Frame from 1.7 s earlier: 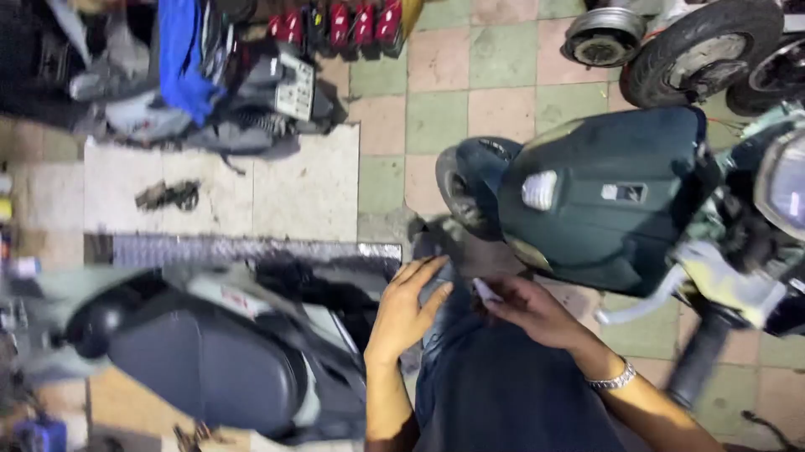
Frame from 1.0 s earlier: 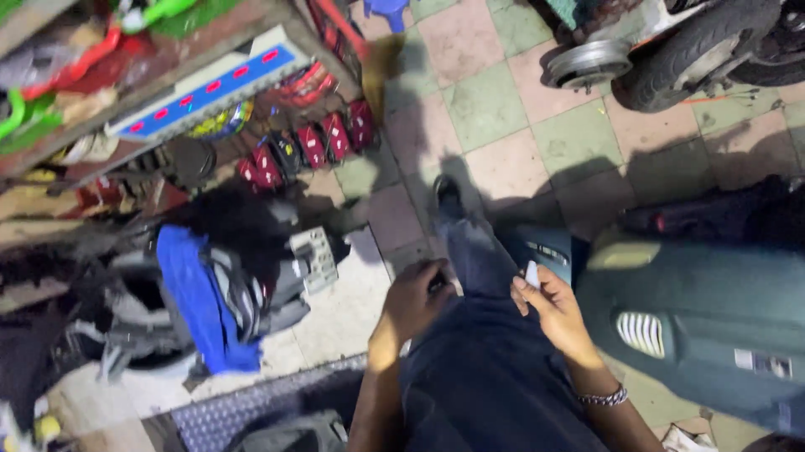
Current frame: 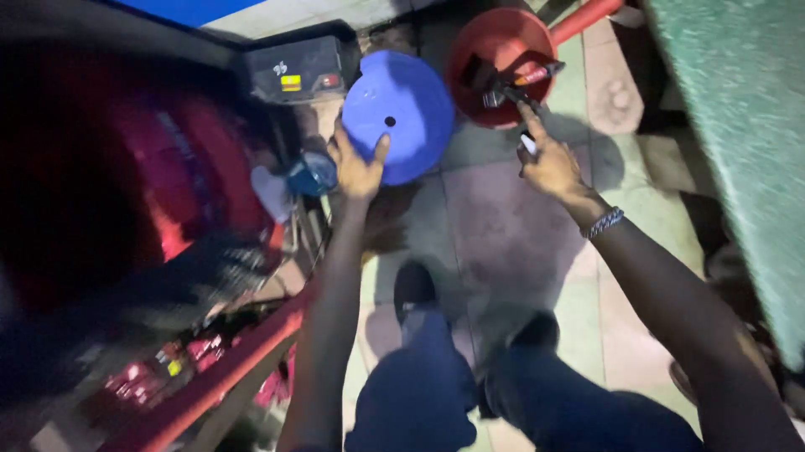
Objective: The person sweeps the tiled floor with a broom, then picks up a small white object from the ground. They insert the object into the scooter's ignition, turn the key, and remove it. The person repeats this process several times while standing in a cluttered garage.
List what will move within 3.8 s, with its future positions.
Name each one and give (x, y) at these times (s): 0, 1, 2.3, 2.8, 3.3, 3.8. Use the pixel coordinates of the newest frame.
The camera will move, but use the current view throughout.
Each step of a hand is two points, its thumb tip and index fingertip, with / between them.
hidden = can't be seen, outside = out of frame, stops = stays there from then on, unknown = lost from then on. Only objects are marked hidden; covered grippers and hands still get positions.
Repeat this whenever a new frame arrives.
small white glue tube: (528, 144) (529, 189) (501, 277) (507, 279) stops
left hand: (386, 137)/(338, 118) (400, 200)/(364, 187) (504, 291)/(497, 286) stops
right hand: (520, 147)/(523, 102) (532, 199)/(540, 161) (649, 208)/(664, 188) (642, 218)/(653, 188) (633, 218)/(646, 192) (640, 209)/(663, 187)

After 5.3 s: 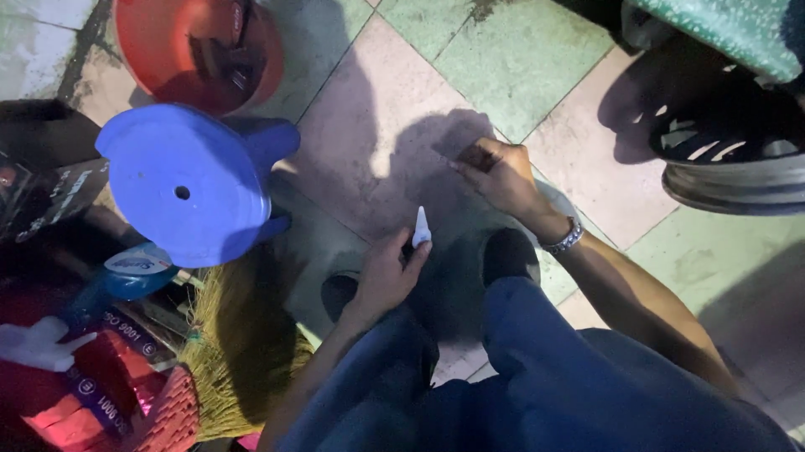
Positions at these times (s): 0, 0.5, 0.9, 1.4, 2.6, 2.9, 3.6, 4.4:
small white glue tube: (421, 229) (376, 226) hidden hidden hidden hidden hidden hidden
small black part: (407, 250) (348, 279) hidden hidden hidden hidden hidden hidden
left hand: (427, 246)/(419, 250) (389, 266)/(372, 273) unknown
right hand: (451, 170)/(464, 166) (433, 256)/(414, 215) unknown

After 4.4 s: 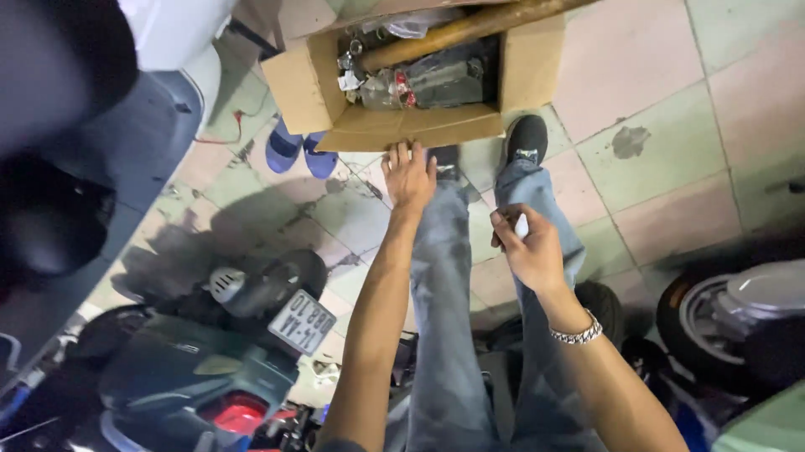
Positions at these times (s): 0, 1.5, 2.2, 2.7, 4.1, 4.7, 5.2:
small white glue tube: (521, 227) (543, 40) (607, 112) (475, 52) (329, 426) outside outside
broken dark plastic panel: (453, 78) (462, 74) (513, 109) (425, 67) (207, 412) hidden hidden
orange cardboard box: (415, 73) (404, 90) (410, 90) (406, 92) (387, 81) (387, 81) hidden
left hand: (434, 160)/(419, 145) (418, 132)/(427, 122) (429, 156)/(429, 128) (430, 154)/(428, 127) outside outside outside
right hand: (495, 215)/(495, 222) (552, 45)/(536, 36) (589, 112)/(594, 108) (498, 53)/(486, 26) (352, 399)/(336, 395) outside outside

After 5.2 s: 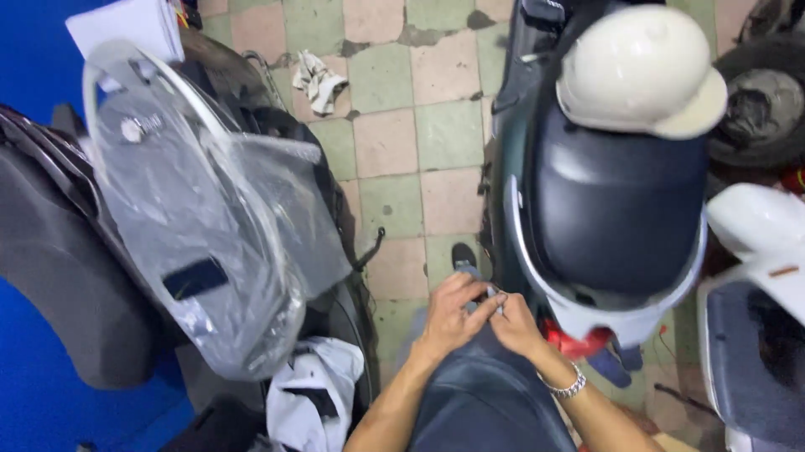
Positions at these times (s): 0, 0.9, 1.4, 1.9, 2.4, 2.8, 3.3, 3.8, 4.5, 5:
small white glue tube: (493, 296) outside outside outside outside outside outside outside outside outside
left hand: (503, 296)/(493, 292) outside outside outside outside outside outside outside outside outside
right hand: (495, 295)/(490, 320) outside outside outside outside outside outside unknown

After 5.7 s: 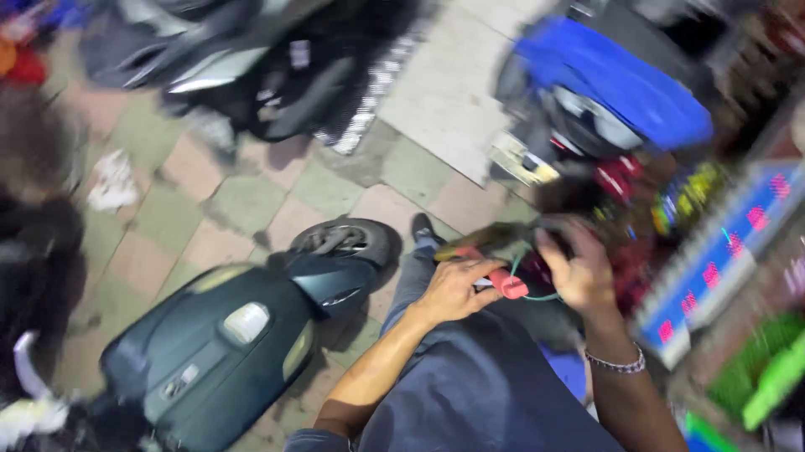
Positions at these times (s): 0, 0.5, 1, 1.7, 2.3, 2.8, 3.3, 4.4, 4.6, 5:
small white glue tube: (457, 284) (331, 207) (130, 194) outside outside outside outside outside outside outside
straw broom with red handle: (488, 267) (333, 176) (155, 158) (62, 92) outside outside (46, 14) outside outside outside
left hand: (506, 291)/(504, 264) (337, 205)/(333, 179) (137, 173)/(117, 159) outside outside outside outside outside outside outside
right hand: (536, 231)/(539, 225) (345, 180)/(352, 166) (158, 160)/(169, 163) (79, 115)/(103, 113) (63, 13)/(80, 8) outside (49, 45)/(75, 33) outside outside (13, 42)/(18, 30)

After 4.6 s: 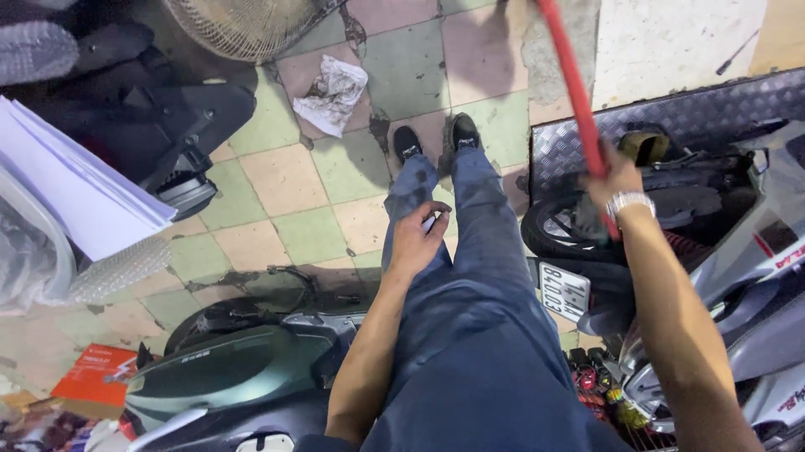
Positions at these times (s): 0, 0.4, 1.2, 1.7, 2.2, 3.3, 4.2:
small white glue tube: (429, 222) (403, 237) (399, 243) (411, 240) (438, 265) (406, 287) (375, 298)
straw broom with red handle: (572, 82) (496, 54) (489, 80) (568, 113) (477, 164) (491, 139) (490, 151)
left hand: (446, 214)/(450, 207) (419, 229)/(421, 221) (414, 232)/(416, 224) (427, 234)/(430, 225) (451, 259)/(451, 251) (416, 282)/(417, 273) (384, 290)/(382, 281)
right hand: (580, 179)/(594, 143) (534, 148)/(534, 106) (547, 173)/(539, 139) (578, 218)/(597, 185) (517, 247)/(515, 214) (578, 236)/(562, 187) (536, 261)/(547, 222)

